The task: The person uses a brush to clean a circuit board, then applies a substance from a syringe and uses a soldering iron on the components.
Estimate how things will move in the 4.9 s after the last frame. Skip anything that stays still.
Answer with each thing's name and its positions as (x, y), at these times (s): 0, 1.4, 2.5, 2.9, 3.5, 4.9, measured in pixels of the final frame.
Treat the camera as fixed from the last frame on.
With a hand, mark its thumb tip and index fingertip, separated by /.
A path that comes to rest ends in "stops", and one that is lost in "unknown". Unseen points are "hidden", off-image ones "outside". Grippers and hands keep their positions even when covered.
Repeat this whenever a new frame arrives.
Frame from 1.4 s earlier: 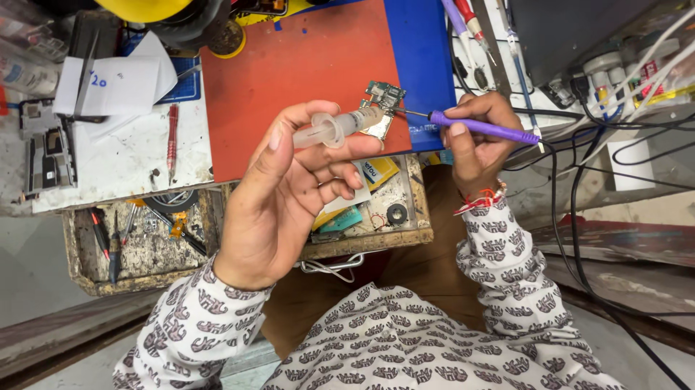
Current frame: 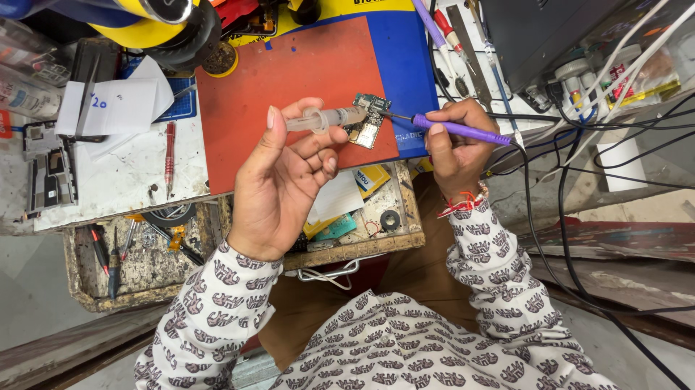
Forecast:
left hand: (267, 111)/(319, 105) (272, 119)/(317, 109) (276, 120)/(319, 112) (273, 124)/(318, 115) (279, 123)/(322, 115) (281, 124)/(321, 114)

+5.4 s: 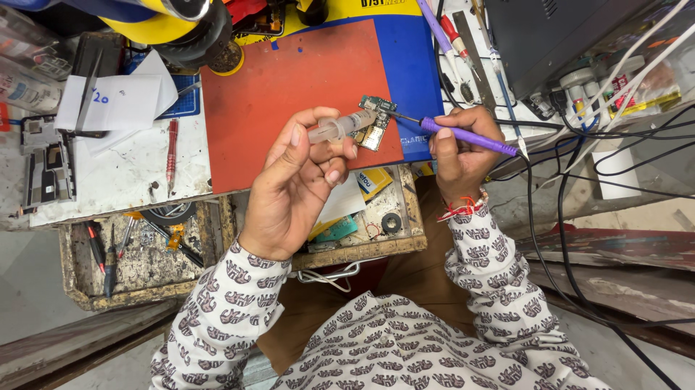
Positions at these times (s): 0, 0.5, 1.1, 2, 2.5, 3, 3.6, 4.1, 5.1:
clear plastic syringe: (344, 127) (339, 130) (376, 180) (261, 82) (268, 87) stops
purple soldering iron: (459, 133) (460, 133) (460, 129) (466, 131) (464, 135) (468, 131) (457, 113) stops
left hand: (295, 125)/(334, 115) (286, 131)/(326, 119) (362, 240)/(388, 222) (260, 132)/(274, 96) (317, 127)/(330, 85) (361, 146)/(342, 104) (369, 154)/(344, 117) (371, 158)/(347, 114) (367, 149)/(366, 98)
right hand: (440, 127)/(445, 124) (440, 127)/(444, 124) (447, 121)/(446, 115) (456, 119)/(450, 118) (457, 125)/(453, 110) (466, 123)/(459, 111) (449, 105)/(438, 90) (451, 102)/(433, 91) (439, 112)/(448, 103)

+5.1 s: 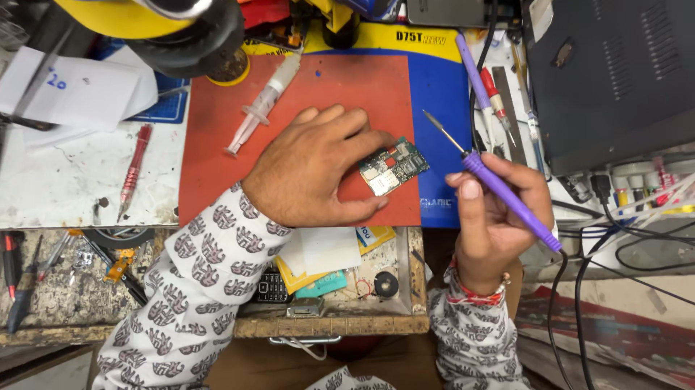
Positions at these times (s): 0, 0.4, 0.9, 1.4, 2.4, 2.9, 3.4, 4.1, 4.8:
purple soldering iron: (497, 186) (501, 209) (493, 210) (491, 210) (492, 214) (498, 213) (491, 211) stops
phone circuit board: (393, 167) (384, 178) (379, 182) (379, 184) (379, 186) (382, 183) (376, 184) (379, 184) (390, 185)
left hand: (378, 205)/(389, 143) (360, 210)/(380, 155) (359, 209)/(367, 163) (361, 208)/(364, 165) (361, 210)/(365, 166) (365, 207)/(371, 163) (355, 207)/(360, 163) (361, 206)/(367, 164) (386, 204)/(393, 162)
right hand: (475, 180)/(487, 169) (475, 199)/(486, 188) (469, 206)/(474, 194) (463, 199)/(468, 189) (462, 202)/(466, 192) (467, 203)/(470, 188) (461, 203)/(460, 192) stops

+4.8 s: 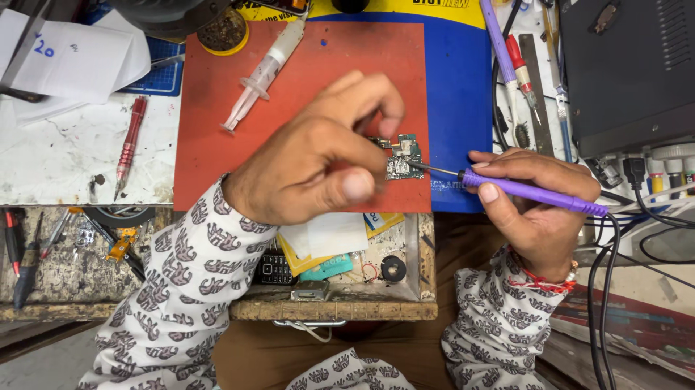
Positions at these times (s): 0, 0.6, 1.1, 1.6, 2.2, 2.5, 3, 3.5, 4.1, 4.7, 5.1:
phone circuit board: (397, 158) (384, 160) stops
left hand: (391, 179)/(402, 133) (368, 189)/(396, 128) (370, 185)/(390, 138) (371, 186)/(390, 143) (369, 187)/(391, 145) (370, 186)/(391, 147) (370, 185)/(394, 148) (370, 187)/(391, 145) stops

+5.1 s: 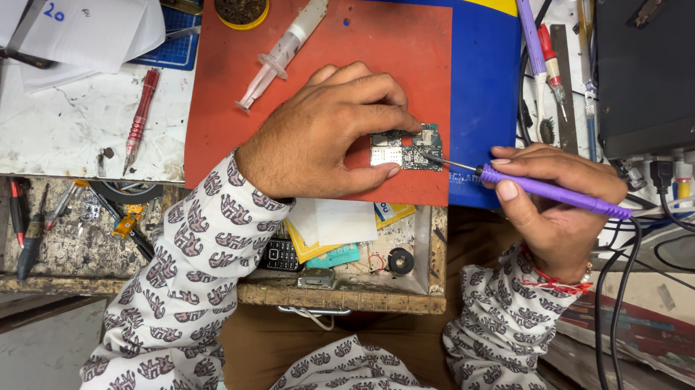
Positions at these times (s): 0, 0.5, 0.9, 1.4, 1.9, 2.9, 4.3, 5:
purple soldering iron: (534, 186) (531, 187) (533, 187) (564, 201) (545, 192) (534, 186) stops
phone circuit board: (406, 147) (406, 147) (409, 148) (439, 152) (420, 148) (412, 149) stops
left hand: (388, 174)/(414, 132) (390, 174)/(415, 133) (391, 171)/(413, 133) (418, 172)/(444, 135) (397, 170)/(421, 135) (393, 175)/(417, 137) stops
right hand: (498, 175)/(503, 160) (497, 178)/(501, 162) (495, 177)/(499, 167) (527, 188)/(533, 170) (508, 181)/(510, 170) (504, 179)/(508, 161) stops

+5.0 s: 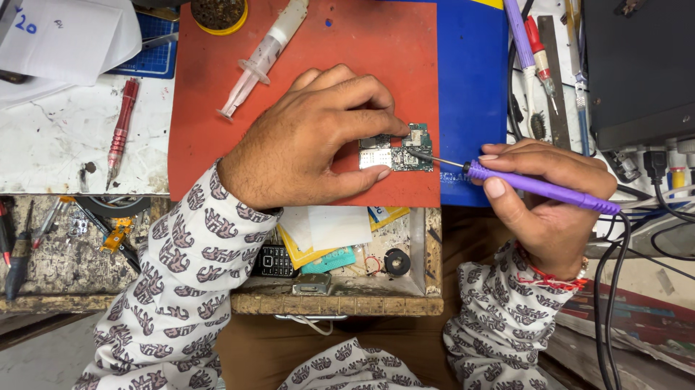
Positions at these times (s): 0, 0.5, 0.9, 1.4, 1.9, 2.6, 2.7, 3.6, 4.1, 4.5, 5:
purple soldering iron: (521, 182) (518, 183) (517, 183) (518, 188) (522, 191) (523, 186) (522, 192) (524, 190) (528, 192) (533, 189) (536, 192)
right hand: (487, 176)/(492, 157) (485, 176)/(488, 157) (484, 177)/(488, 159) (486, 182)/(489, 164) (488, 184)/(491, 168) (491, 182)/(493, 166) (489, 188)/(491, 170) (489, 185)/(490, 167) (493, 185)/(496, 168) (496, 180)/(499, 172) (502, 185)/(503, 171)

